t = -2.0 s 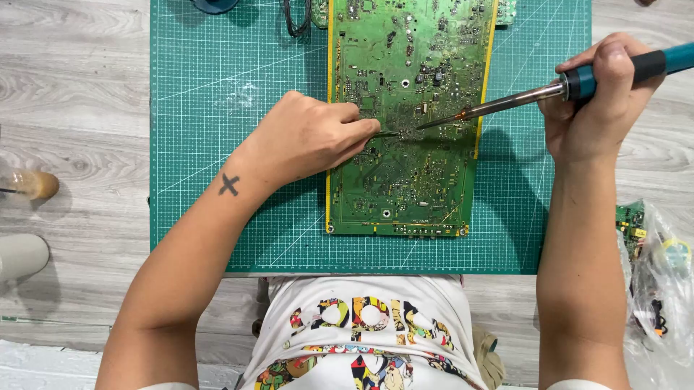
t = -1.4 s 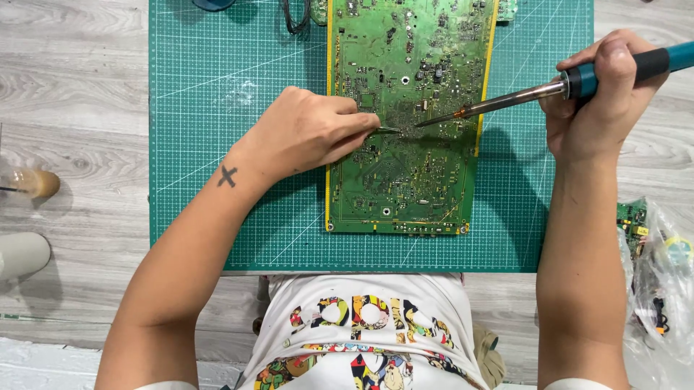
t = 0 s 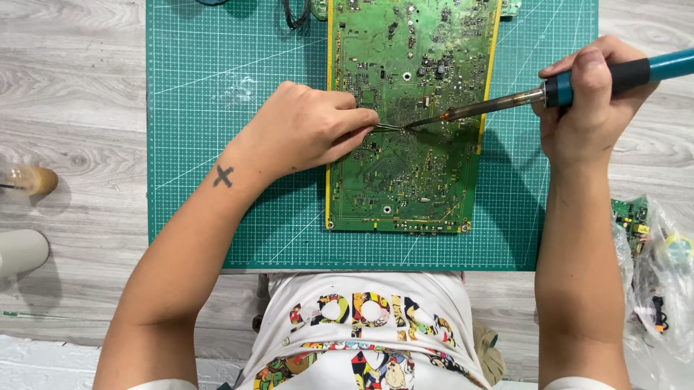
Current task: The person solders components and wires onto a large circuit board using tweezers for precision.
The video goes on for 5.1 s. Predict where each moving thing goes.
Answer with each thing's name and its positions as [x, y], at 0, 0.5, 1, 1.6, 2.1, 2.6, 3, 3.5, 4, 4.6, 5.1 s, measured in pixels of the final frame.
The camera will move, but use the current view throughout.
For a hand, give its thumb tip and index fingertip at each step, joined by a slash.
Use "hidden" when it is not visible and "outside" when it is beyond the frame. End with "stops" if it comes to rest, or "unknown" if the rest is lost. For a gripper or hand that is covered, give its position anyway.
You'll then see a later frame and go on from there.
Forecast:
teal-handled soldering iron: [544, 93] [544, 92] [542, 90] [537, 77] [537, 75] [522, 73] [539, 73] [571, 69] [588, 63] [596, 61] [595, 65]
metal tweezers: [381, 126] [381, 125] [379, 126] [377, 126] [377, 126] [376, 125] [377, 120] [375, 110] [372, 122] [375, 126] [381, 116]
left hand: [369, 132]/[368, 124] [369, 132]/[368, 122] [368, 131]/[367, 123] [367, 131]/[366, 123] [368, 129]/[365, 123] [367, 127]/[365, 120] [364, 126]/[370, 116] [359, 117]/[367, 108] [360, 127]/[363, 120] [363, 131]/[362, 122] [364, 123]/[373, 113]
right hand: [588, 54]/[580, 67] [587, 55]/[579, 68] [584, 54]/[573, 76] [575, 36]/[548, 78] [577, 33]/[551, 79] [559, 31]/[533, 75] [581, 40]/[551, 77] [618, 39]/[579, 73] [638, 36]/[594, 73] [646, 40]/[599, 74] [650, 39]/[600, 74]

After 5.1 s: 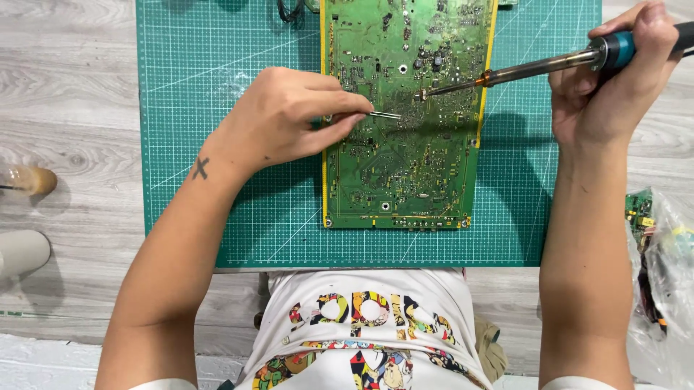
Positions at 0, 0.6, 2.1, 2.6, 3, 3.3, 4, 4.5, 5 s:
teal-handled soldering iron: [599, 53] [591, 59] [591, 51] [594, 51] [592, 54] [594, 52] [579, 66] [554, 78] [549, 80]
metal tweezers: [375, 113] [373, 73] [250, 53] [248, 51] [244, 38] [241, 27] [372, 119] stops
left hand: [359, 120]/[367, 110] [352, 81]/[368, 80] [242, 57]/[245, 46] [243, 58]/[242, 46] [241, 47]/[238, 37] [237, 36]/[232, 22] [363, 123]/[356, 114] stops
right hand: [656, 24]/[603, 63] [645, 27]/[599, 67] [644, 23]/[595, 60] [648, 25]/[598, 62] [645, 28]/[599, 65] [648, 28]/[597, 59] [628, 39]/[594, 68] [598, 44]/[576, 69] [593, 47]/[575, 71]

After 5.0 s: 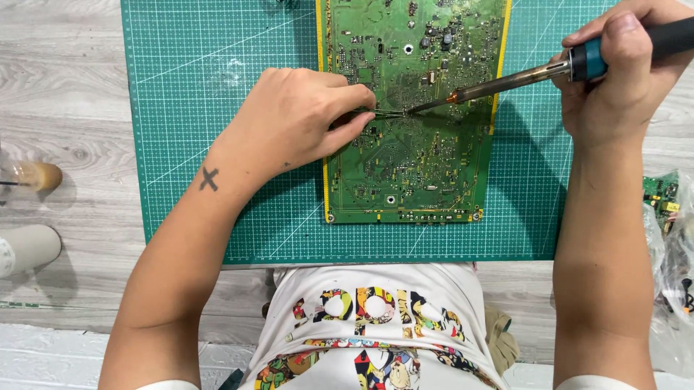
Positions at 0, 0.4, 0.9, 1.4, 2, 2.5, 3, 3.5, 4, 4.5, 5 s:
teal-handled soldering iron: [570, 64] [571, 65] [573, 66] [573, 76] [572, 81] [567, 56] [569, 71] [567, 67] [568, 70] [572, 77] [566, 57]
right hand: [624, 26]/[601, 53] [623, 31]/[595, 60] [626, 31]/[599, 60] [625, 42]/[600, 61] [624, 46]/[602, 67] [608, 27]/[604, 26] [619, 36]/[620, 34] [614, 33]/[604, 33] [621, 32]/[615, 31] [627, 42]/[631, 37] [613, 17]/[611, 23]

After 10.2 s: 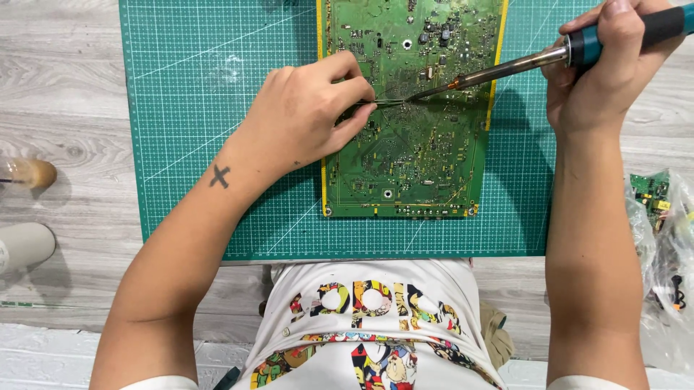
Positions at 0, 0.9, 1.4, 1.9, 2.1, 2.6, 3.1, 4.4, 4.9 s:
teal-handled soldering iron: [568, 51] [562, 51] [559, 57] [568, 68] [562, 67] [554, 71] [513, 55] [527, 60] [562, 56]
metal tweezers: [377, 102] [377, 103] [371, 103] [367, 105] stops
right hand: [617, 14]/[615, 21] [610, 13]/[589, 37] [608, 16]/[593, 33] [626, 23]/[604, 37] [620, 31]/[606, 37] [614, 26]/[610, 33] [577, 20]/outside [583, 28]/[612, 9] [622, 14]/[630, 12]

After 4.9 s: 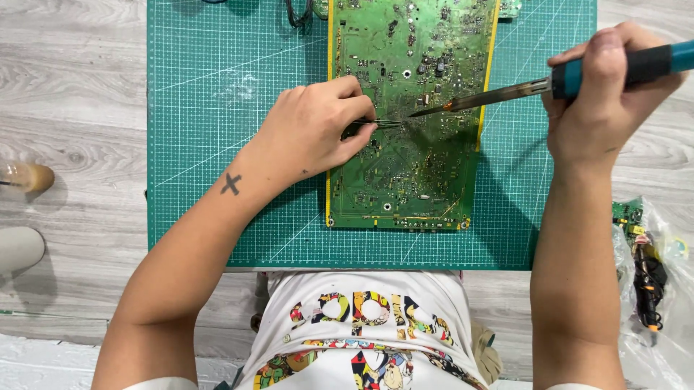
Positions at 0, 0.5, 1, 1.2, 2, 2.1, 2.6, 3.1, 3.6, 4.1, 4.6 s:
teal-handled soldering iron: [551, 82] [560, 93] [556, 96] [556, 96] [553, 96] [553, 96] [549, 98] [548, 97] [548, 97] [547, 109] [543, 104]
right hand: [602, 49]/[608, 47] [609, 63]/[605, 62] [601, 66]/[593, 65] [604, 67]/[594, 67] [597, 64]/[586, 71] [599, 62]/[593, 68] [592, 65]/[588, 68] [593, 60]/[579, 78] [594, 59]/[584, 68] [592, 83]/[593, 80] [579, 76]/[562, 90]

